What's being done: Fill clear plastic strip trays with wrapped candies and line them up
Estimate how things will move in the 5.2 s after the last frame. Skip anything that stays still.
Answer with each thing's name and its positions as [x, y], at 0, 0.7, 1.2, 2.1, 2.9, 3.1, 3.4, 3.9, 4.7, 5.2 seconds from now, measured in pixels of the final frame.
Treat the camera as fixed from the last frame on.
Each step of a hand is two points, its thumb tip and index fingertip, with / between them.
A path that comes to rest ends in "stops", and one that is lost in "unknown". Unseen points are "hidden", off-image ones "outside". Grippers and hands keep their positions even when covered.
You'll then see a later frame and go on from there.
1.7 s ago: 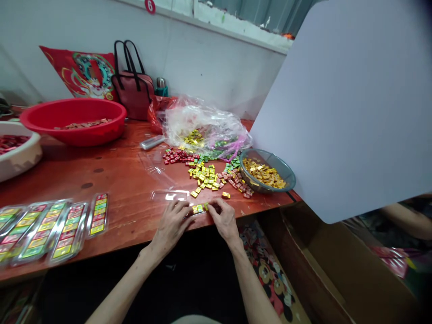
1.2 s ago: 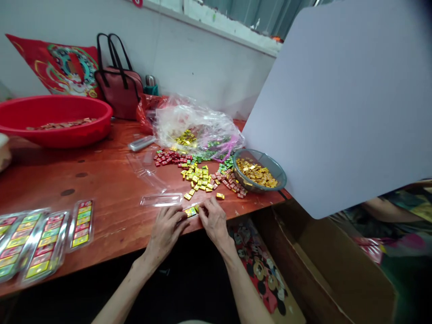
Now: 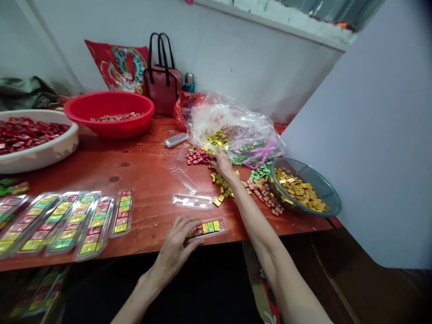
clear plastic strip tray: [205, 229] [207, 235] [207, 235] [205, 230] [110, 217] [118, 214] stops
clear plastic strip tray: [192, 202] [192, 202] [192, 202] [192, 202] [192, 202] [192, 202] [192, 202] [186, 217] [202, 228] [199, 232]
red wrapped candy: [212, 160] [208, 230] [216, 249] [221, 226] hidden hidden hidden hidden hidden hidden
yellow wrapped candy: hidden hidden hidden hidden hidden hidden hidden hidden [225, 181] [199, 249]
left hand: [202, 237]/[203, 224] [206, 236]/[204, 226] [214, 257]/[214, 252] [203, 238]/[203, 235] [124, 256]/[130, 250] [120, 255]/[127, 250] [125, 252]/[131, 244] [176, 231]/[176, 215] [188, 230]/[191, 222] [199, 252]/[201, 239]
right hand: [211, 162]/[210, 161] [213, 227]/[210, 221] [220, 245]/[217, 238] [223, 223]/[220, 223] [117, 196]/[119, 194] [114, 194]/[116, 191] [151, 185]/[148, 186] [193, 213]/[192, 215] [226, 181]/[225, 180] [204, 254]/[198, 246]

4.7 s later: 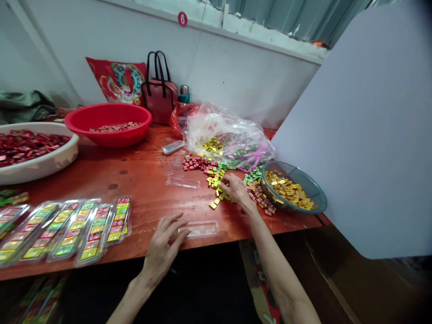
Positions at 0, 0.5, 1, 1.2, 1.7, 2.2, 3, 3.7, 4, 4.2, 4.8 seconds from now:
clear plastic strip tray: [199, 229] [196, 232] [196, 232] [196, 232] [199, 233] [203, 231] [212, 226] [211, 225] [211, 225] [212, 226] [207, 226]
yellow wrapped candy: [220, 184] [197, 246] [199, 257] [201, 259] [207, 248] [210, 226] [195, 227] stops
pink wrapped candy: hidden hidden hidden hidden hidden hidden [242, 191] [239, 192] [237, 196] [229, 204] [212, 223]
left hand: [186, 231]/[189, 224] [197, 250]/[198, 238] [198, 262]/[196, 254] [198, 264]/[199, 255] [186, 247]/[188, 237] [199, 236]/[199, 230] [198, 237]/[195, 225] stops
right hand: [222, 185]/[221, 184] [201, 251]/[196, 244] [202, 266]/[202, 257] [204, 262]/[203, 259] [210, 248]/[206, 246] [211, 224]/[211, 227] [243, 198]/[243, 198] [240, 198]/[240, 200] [240, 196]/[236, 194] [232, 203]/[231, 202] [213, 219]/[211, 224]

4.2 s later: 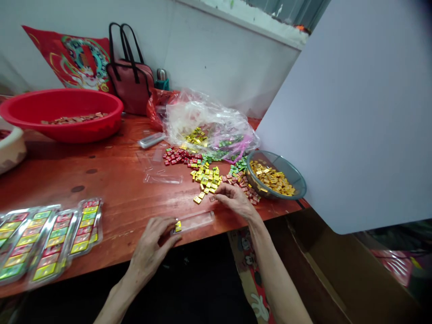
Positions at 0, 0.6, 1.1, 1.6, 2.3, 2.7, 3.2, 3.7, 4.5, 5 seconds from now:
pink wrapped candy: [212, 197] [195, 219] [181, 225] stops
red wrapped candy: hidden hidden hidden hidden [193, 158] [195, 198] [188, 222] stops
pink wrapped candy: hidden hidden hidden hidden hidden hidden hidden [255, 196] [192, 249] [213, 209]
left hand: [180, 235]/[178, 224] [179, 234]/[178, 223] [181, 234]/[179, 222] [182, 234]/[180, 221] [181, 231]/[182, 218] [181, 230]/[182, 217] [185, 231]/[183, 217] [185, 232]/[182, 216] [191, 255]/[192, 250] [188, 228]/[188, 215]
right hand: [215, 196]/[214, 195] [196, 214]/[194, 221] [181, 223]/[181, 224] [224, 188]/[220, 190] [193, 160]/[193, 161] [193, 194]/[188, 195] [190, 222]/[188, 224] [258, 199]/[255, 197] [196, 250]/[194, 248] [216, 206]/[213, 207]

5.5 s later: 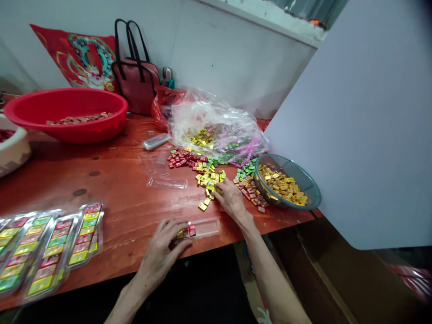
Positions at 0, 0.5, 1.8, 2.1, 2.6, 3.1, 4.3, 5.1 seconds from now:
yellow wrapped candy: [216, 189] [218, 195] [197, 227] stops
right hand: [214, 192]/[214, 191] [223, 191]/[218, 188] [197, 225]/[197, 229] [224, 209]/[220, 209] [225, 206]/[222, 208] [196, 167]/[196, 166] [208, 204]/[206, 196] [216, 163]/[215, 163]

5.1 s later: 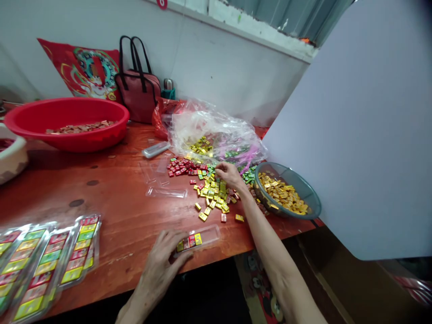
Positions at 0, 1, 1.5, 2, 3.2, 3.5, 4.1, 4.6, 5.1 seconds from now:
green wrapped candy: [215, 169] [211, 233] [203, 236] stops
gold wrapped candy: hidden hidden hidden hidden hidden [237, 214] [234, 212] [223, 227] [210, 232]
right hand: [215, 171]/[215, 171] [214, 232]/[208, 231] [204, 237]/[198, 243] [226, 208]/[227, 208] [257, 217]/[252, 215] [240, 218]/[238, 215] [235, 215]/[231, 211] [225, 231]/[223, 226] [209, 236]/[209, 233]

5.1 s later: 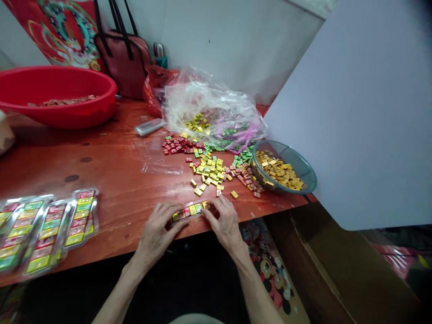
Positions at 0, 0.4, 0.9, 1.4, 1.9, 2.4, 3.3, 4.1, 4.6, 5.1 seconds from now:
clear plastic strip tray: [192, 211] [191, 210] [191, 215] [191, 214] [192, 211] [192, 211] [192, 211] [188, 212] [184, 214] [148, 232]
red wrapped candy: hidden hidden hidden [254, 198] [230, 212] [220, 205] [227, 215] [202, 205] [198, 202] [164, 213]
left hand: [188, 221]/[187, 210] [187, 221]/[185, 210] [188, 226]/[184, 213] [188, 224]/[184, 208] [202, 216]/[207, 208] [164, 191]/[164, 181] [202, 193]/[204, 193] [188, 219]/[191, 215] [181, 228]/[185, 219] [150, 253]/[160, 256]
right hand: [204, 209]/[204, 206] [206, 206]/[203, 206] [224, 210]/[219, 207] [256, 199]/[251, 198] [234, 216]/[230, 211] [221, 209]/[220, 206] [231, 211]/[227, 206] [208, 210]/[200, 205] [205, 208]/[199, 207] [167, 207]/[164, 211]

